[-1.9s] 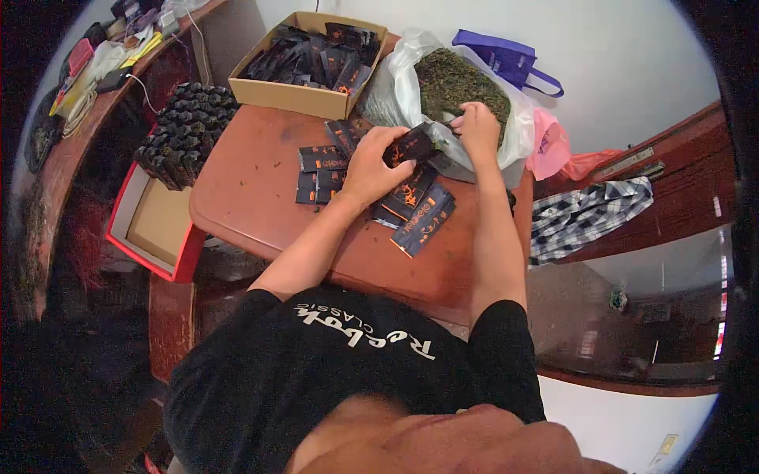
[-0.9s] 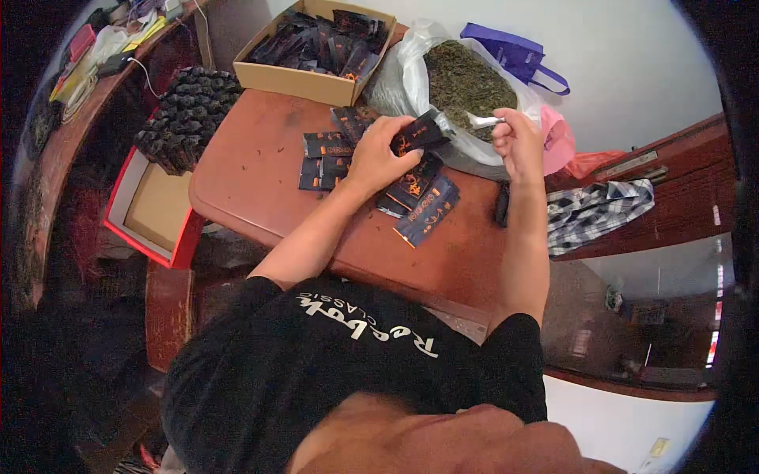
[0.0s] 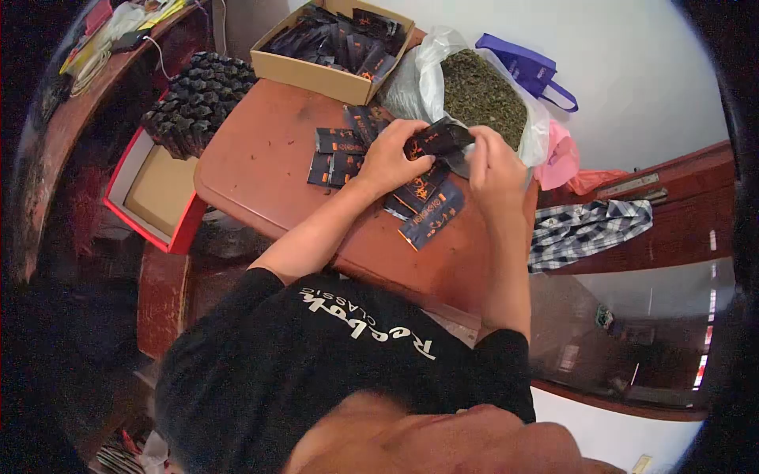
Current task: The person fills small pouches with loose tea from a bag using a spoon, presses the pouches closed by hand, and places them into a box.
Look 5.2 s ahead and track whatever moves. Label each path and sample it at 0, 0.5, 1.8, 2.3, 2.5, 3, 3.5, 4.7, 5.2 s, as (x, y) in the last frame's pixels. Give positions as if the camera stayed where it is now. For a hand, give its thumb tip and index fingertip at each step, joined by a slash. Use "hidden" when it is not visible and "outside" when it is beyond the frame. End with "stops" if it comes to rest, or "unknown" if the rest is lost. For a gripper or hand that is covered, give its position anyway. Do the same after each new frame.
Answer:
metal spoon: (470, 137) (493, 214) (483, 232) (487, 232) (480, 231) (494, 235) (488, 236) (433, 246) (413, 238)
black and orange tea pouch: (438, 140) (431, 137) (185, 153) hidden hidden hidden hidden hidden hidden
black and orange tea pouch: (349, 169) (349, 169) (349, 169) (349, 169) (349, 169) (349, 169) (368, 178) (390, 241) (410, 226)
left hand: (429, 158)/(424, 126) (430, 159)/(425, 124) (200, 157)/(181, 143) (195, 159)/(175, 149) (183, 166)/(165, 154) (350, 193)/(363, 151) (346, 183)/(369, 134) (376, 241)/(415, 220) (404, 239)/(452, 190)
right hand: (477, 142)/(476, 131) (518, 227)/(515, 216) (511, 247)/(503, 236) (509, 245)/(503, 236) (507, 247)/(500, 236) (510, 252)/(505, 240) (511, 254)/(506, 242) (466, 244)/(456, 241) (440, 236)/(431, 231)

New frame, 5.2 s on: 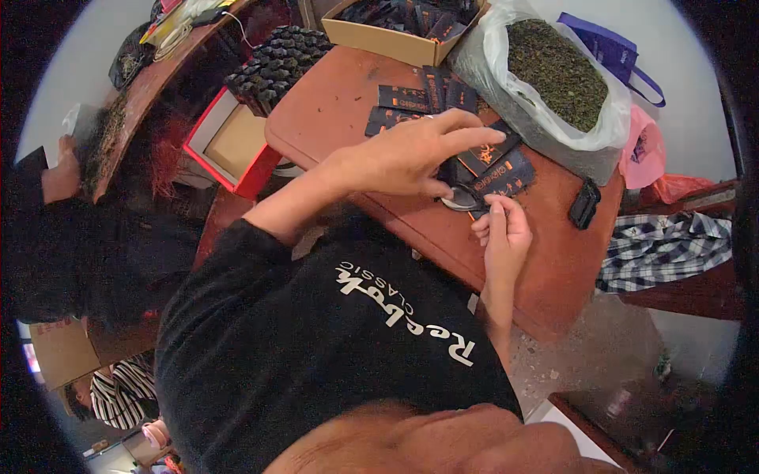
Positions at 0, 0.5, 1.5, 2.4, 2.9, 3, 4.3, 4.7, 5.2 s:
metal spoon: (466, 201) (479, 195) (498, 199) (524, 204) (528, 202) (526, 202) (503, 202) (506, 198) (511, 205)
black and orange tea pouch: (452, 175) (463, 186) (481, 197) (496, 189) (503, 184) (503, 184) (474, 187) (471, 181) (490, 188)
left hand: (446, 192)/(501, 138) (447, 195)/(446, 130) (452, 210)/(462, 170) (457, 194)/(478, 159) (464, 197)/(486, 157) (463, 199)/(487, 158) (432, 202)/(446, 167) (432, 199)/(446, 161) (448, 203)/(462, 166)
right hand: (496, 203)/(488, 198) (490, 197)/(487, 190) (512, 201)/(507, 192) (538, 202)/(528, 196) (548, 201)/(539, 195) (546, 204)/(537, 198) (531, 201)/(520, 196) (543, 205)/(534, 199) (522, 194)/(518, 184)

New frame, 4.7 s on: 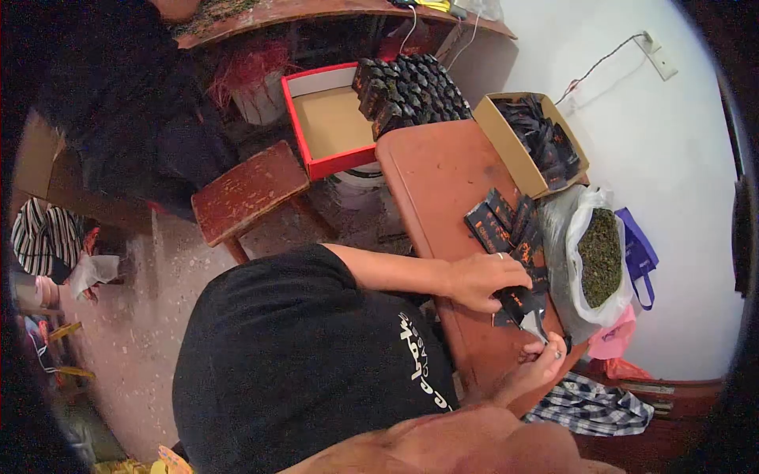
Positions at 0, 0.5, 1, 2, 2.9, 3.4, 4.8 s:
metal spoon: (535, 327) (541, 335) (572, 321) (586, 287) (616, 285) (589, 272) (592, 268)
black and orange tea pouch: (517, 302) (528, 314) (551, 296) (572, 274) (569, 258) (567, 249) (565, 253)
left hand: (497, 303)/(526, 287) (508, 313)/(536, 298) (542, 304)/(568, 285) (558, 275)/(580, 257) (559, 262)/(572, 243) (557, 256)/(568, 235) (555, 259)/(563, 240)
right hand: (555, 344)/(550, 337) (553, 332)/(551, 324) (590, 342)/(586, 331) (590, 299)/(592, 290) (628, 301)/(627, 293) (600, 274)/(593, 272) (611, 271)/(603, 268)

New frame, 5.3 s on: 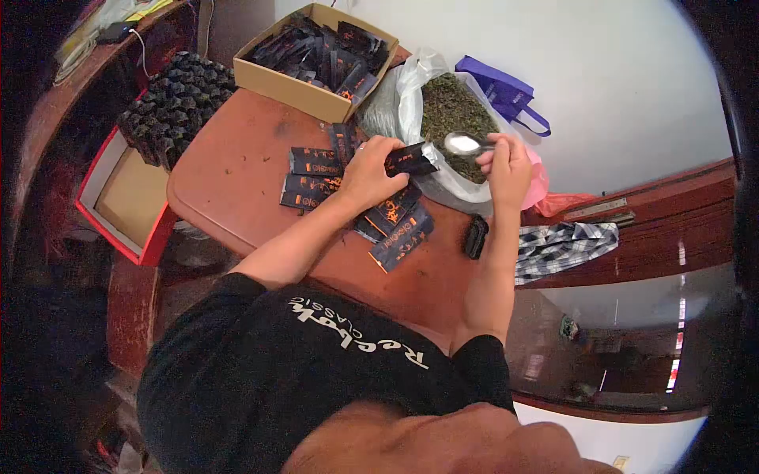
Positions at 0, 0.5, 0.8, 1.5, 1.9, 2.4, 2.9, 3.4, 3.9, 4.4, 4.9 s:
metal spoon: (468, 145) (439, 139) (448, 140) (469, 156) (454, 157) (462, 148) (447, 149) (445, 146) (472, 148) (458, 153) (470, 180)
right hand: (501, 140)/(490, 138) (461, 133)/(450, 132) (465, 138)/(457, 135) (489, 150)/(480, 149) (478, 147)/(467, 148) (494, 148)/(486, 142) (463, 146)/(454, 145) (458, 140)/(449, 139) (491, 145)/(483, 143) (483, 145)/(470, 145) (494, 201)/(495, 188)

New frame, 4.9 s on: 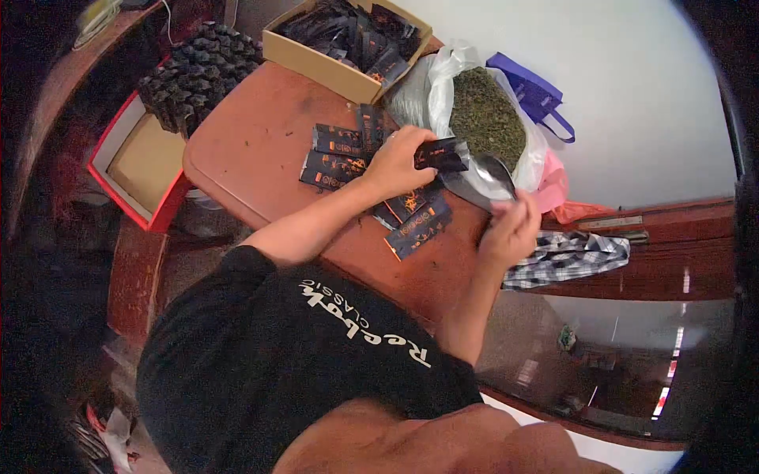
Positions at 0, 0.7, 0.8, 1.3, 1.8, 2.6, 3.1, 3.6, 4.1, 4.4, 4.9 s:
metal spoon: (496, 177) (473, 264) (472, 261) (465, 258) (468, 258) (470, 261) (466, 256) (465, 257) (467, 258) (462, 252) (421, 246)
black and orange tea pouch: (440, 155) (255, 108) (168, 112) (135, 118) (135, 105) (138, 104) (138, 104) (138, 104) hidden hidden hidden
black and orange tea pouch: (338, 140) (338, 140) (338, 140) (338, 140) (338, 140) (338, 140) (338, 140) (342, 140) (334, 121) (375, 195) (410, 245)
left hand: (432, 169)/(433, 141) (257, 134)/(244, 93) (182, 129)/(161, 110) (143, 125)/(132, 120) (143, 111)/(129, 108) (144, 120)/(132, 124) (195, 85)/(192, 67) (332, 156)/(346, 117) (327, 136)/(349, 85) (373, 209)/(422, 157) (399, 271)/(444, 225)
right hand: (517, 201)/(519, 188) (490, 283)/(485, 273) (492, 281)/(485, 270) (488, 274)/(480, 263) (490, 275)/(483, 261) (486, 278)/(483, 268) (490, 274)/(484, 265) (489, 276)/(484, 266) (490, 277)/(486, 269) (491, 268)/(484, 258) (430, 253)/(423, 246)

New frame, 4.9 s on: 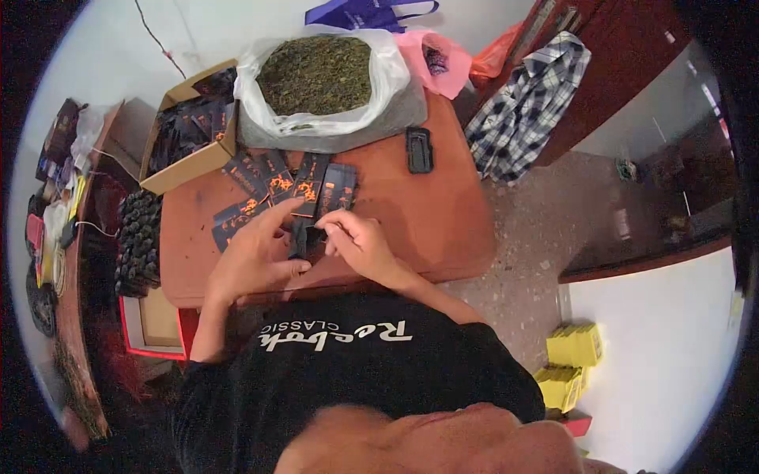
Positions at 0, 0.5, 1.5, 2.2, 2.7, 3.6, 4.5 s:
metal spoon: (318, 229) (339, 203) (307, 216) (343, 187) (352, 172) (324, 173) (321, 164)
black and orange tea pouch: (301, 237) (280, 227) (300, 225) (313, 197) (328, 182) (310, 180) (300, 177)
left hand: (300, 268)/(299, 202) (294, 246)/(272, 207) (306, 246)/(287, 206) (307, 216)/(294, 179) (319, 201)/(314, 163) (307, 195)/(304, 157) (304, 190)/(294, 157)
right hand: (329, 227)/(323, 226) (377, 194)/(366, 189) (323, 215)/(313, 213) (363, 175)/(350, 176) (373, 169)/(362, 171) (358, 156)/(347, 160) (359, 145)/(345, 151)

